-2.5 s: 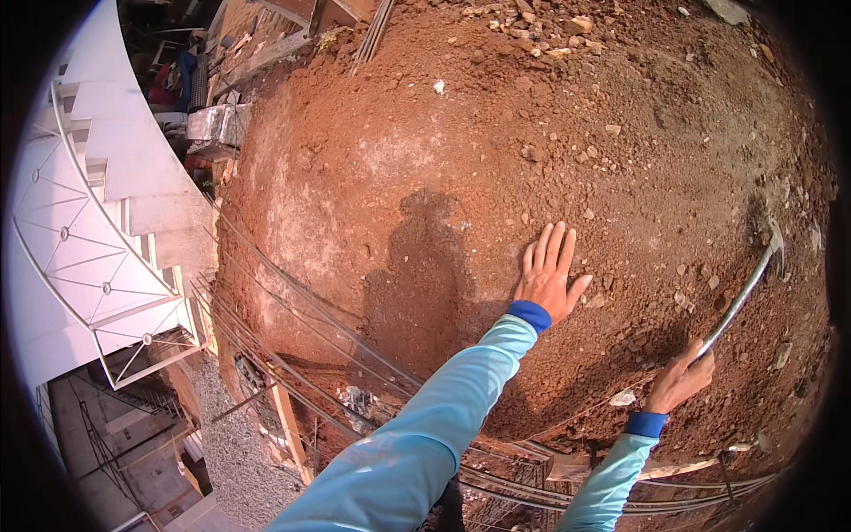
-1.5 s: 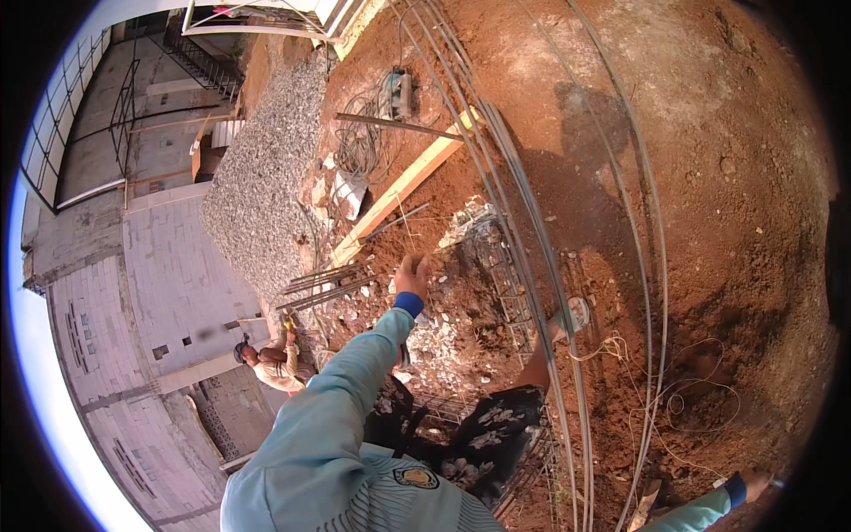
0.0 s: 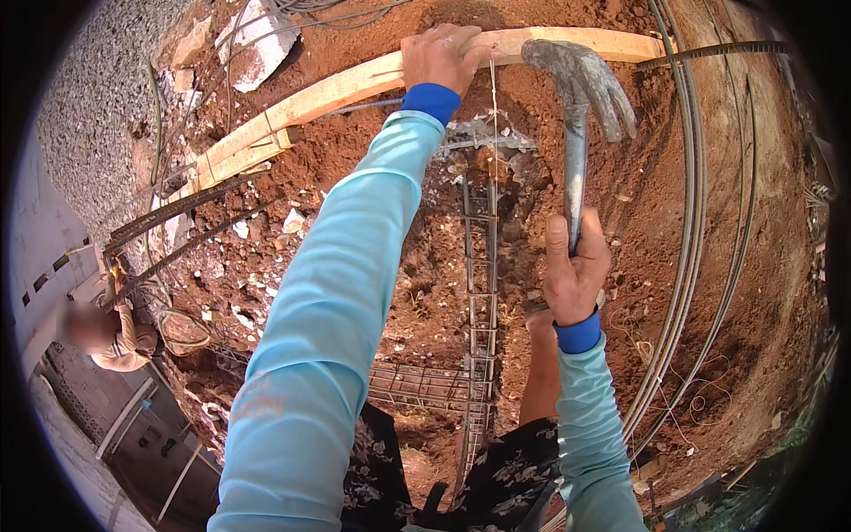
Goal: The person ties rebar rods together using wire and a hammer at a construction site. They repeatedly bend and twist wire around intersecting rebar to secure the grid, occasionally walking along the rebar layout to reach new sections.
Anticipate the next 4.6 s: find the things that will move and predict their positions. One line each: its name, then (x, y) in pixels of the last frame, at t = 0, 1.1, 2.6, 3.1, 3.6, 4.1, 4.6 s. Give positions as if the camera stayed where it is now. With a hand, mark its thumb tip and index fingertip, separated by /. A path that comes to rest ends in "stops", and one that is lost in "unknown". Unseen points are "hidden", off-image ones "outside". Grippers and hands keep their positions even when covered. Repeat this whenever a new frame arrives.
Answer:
metal claw hammer: (576, 146) (549, 98) (601, 219) (585, 227) (581, 226) (583, 254) (572, 312)
left hand: (491, 49)/(475, 29) (495, 43)/(481, 27) (495, 82)/(506, 90) (478, 73)/(491, 81) (491, 80)/(502, 89) (474, 72)/(474, 75) (454, 97)/(447, 86)
right hand: (553, 218)/(554, 214) (538, 158)/(545, 176) (586, 278)/(572, 304) (569, 285)/(557, 305) (573, 281)/(560, 305) (579, 300)/(562, 315) (554, 356)/(540, 363)

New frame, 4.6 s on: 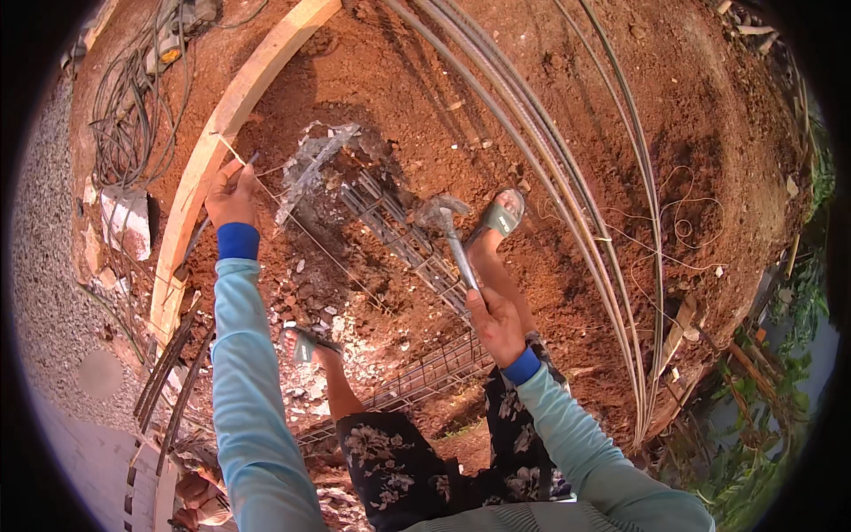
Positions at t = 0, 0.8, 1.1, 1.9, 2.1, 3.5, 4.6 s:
metal claw hammer: (456, 250) (739, 245) stops
left hand: (249, 167)/(243, 161) (324, 324)/(322, 319) (363, 301)/(365, 298) (372, 238)/(367, 247) (378, 240)/(373, 249) (303, 412)/(307, 405) (427, 417)/(429, 408)
right hand: (471, 296)/(469, 307) (711, 271)/(717, 269) (565, 364)/(565, 358) (461, 390)/(457, 382) (472, 397)/(462, 390) (640, 310)/(632, 306) (448, 202)/(461, 204)

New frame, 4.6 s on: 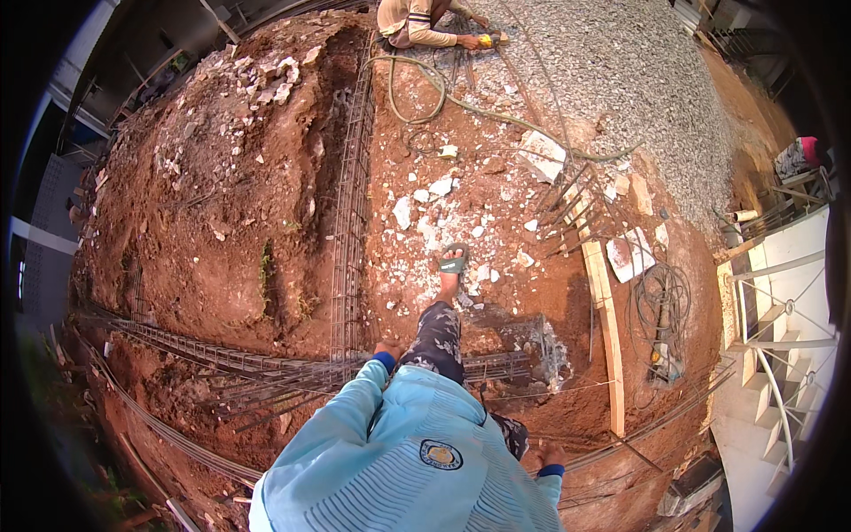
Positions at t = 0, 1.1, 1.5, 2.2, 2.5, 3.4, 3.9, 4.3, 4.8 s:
left hand: (403, 344)/(400, 343) (365, 257)/(367, 260) (315, 228)/(317, 234) (381, 358)/(386, 360) (452, 351)/(461, 361) (263, 391)/(270, 407) (280, 417)/(288, 416) (293, 408)/(310, 401) (227, 353)/(233, 343)
right hand: (551, 439)/(546, 442) (605, 272)/(604, 279) (562, 219)/(564, 221) (501, 162)/(502, 168) (488, 170)/(491, 172) (316, 128)/(319, 128) (251, 186)/(257, 189) (196, 287)/(200, 288) (179, 243)/(183, 243)

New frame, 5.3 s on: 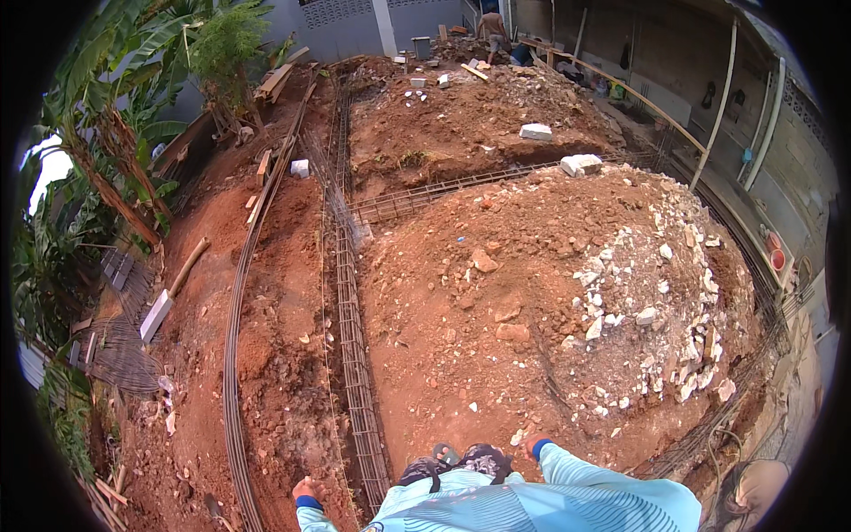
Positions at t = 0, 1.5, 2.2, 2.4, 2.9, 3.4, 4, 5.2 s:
left hand: (305, 475)/(310, 476) (350, 461)/(356, 463) (366, 492)/(374, 493) (352, 485)/(360, 485) (353, 469)/(360, 474) (331, 437)/(337, 440) (342, 484)/(345, 491) (383, 482)/(376, 486)
right hand: (522, 451)/(519, 452) (540, 441)/(543, 442) (511, 410)/(513, 412) (519, 427)/(527, 428) (503, 406)/(500, 407) (509, 407)/(506, 410) (517, 474)/(519, 478) (542, 406)/(551, 396)

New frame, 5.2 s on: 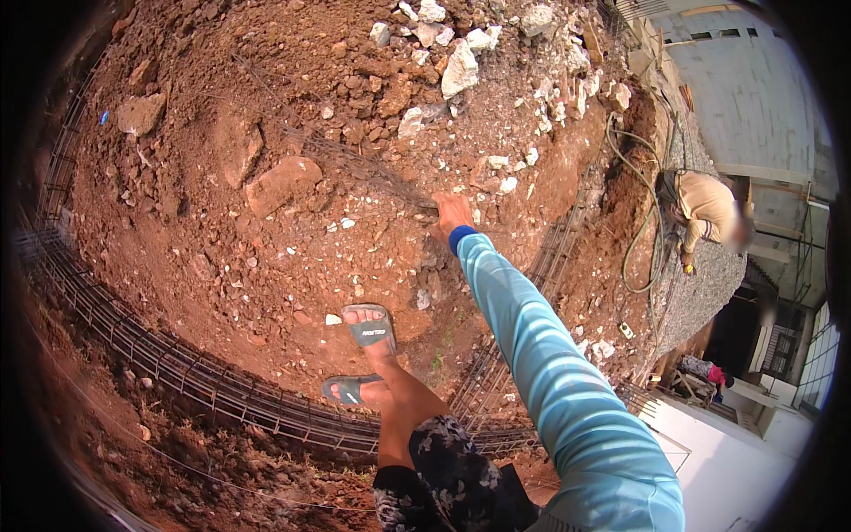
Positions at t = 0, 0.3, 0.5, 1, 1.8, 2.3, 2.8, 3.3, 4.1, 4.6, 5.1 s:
bundle of tie wire: (375, 177) (410, 179) (509, 181) (625, 497) (497, 499) (382, 468) (166, 424) (127, 434) (89, 468) hidden hidden
left hand: (380, 503)/(379, 506) (379, 491)/(378, 494) (383, 500)/(383, 503) (374, 509)/(381, 506) (337, 509)/(342, 505) (313, 511)/(318, 507) (280, 520)/(286, 514) (185, 489)/(190, 486) (116, 446)/(119, 442) (111, 436)/(114, 437) (71, 412)/(74, 411)
right hand: (432, 224)/(433, 197) (440, 242)/(436, 214) (494, 256)/(494, 231) (566, 367)/(569, 350) (513, 372)/(510, 354) (446, 358)/(442, 331) (343, 325)/(335, 307) (274, 385)/(270, 361) (213, 446)/(209, 429) (96, 291)/(101, 268) unknown

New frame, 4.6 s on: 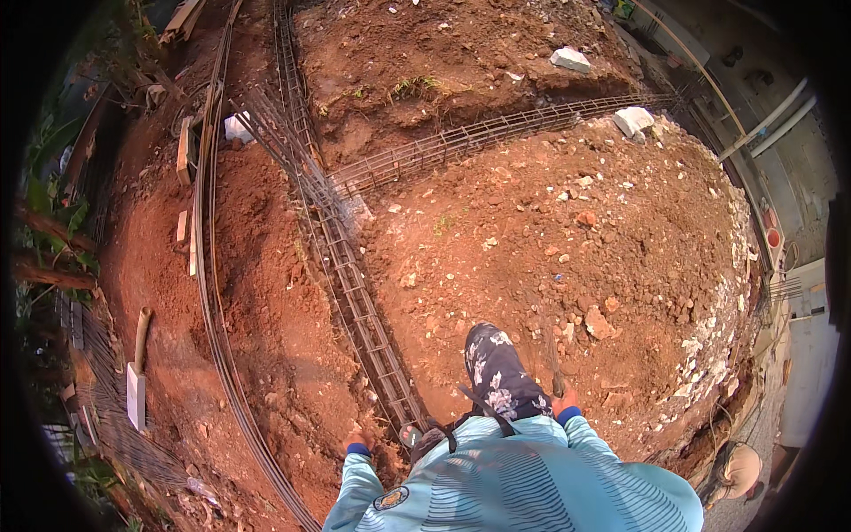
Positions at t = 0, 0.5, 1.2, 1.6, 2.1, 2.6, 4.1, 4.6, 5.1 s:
bundle of tie wire: (553, 359) (538, 239) (510, 245) (524, 243) (540, 150) (499, 132) (591, 165) (632, 166) hidden
left hand: (361, 420)/(364, 422) (358, 386)/(362, 389) (298, 204)/(302, 206) (305, 191)/(307, 194) (341, 220)/(343, 224) (340, 110)/(341, 115) (480, 64)/(478, 67) (522, 61)/(519, 64) (584, 61)/(580, 66)
right hand: (549, 391)/(555, 381) (549, 286)/(551, 278) (490, 303)/(499, 301) (503, 268)/(510, 266) (538, 179)/(542, 176) (477, 146)/(484, 146) (575, 166)/(579, 170) (623, 166)/(627, 171) (659, 115)/(661, 118)

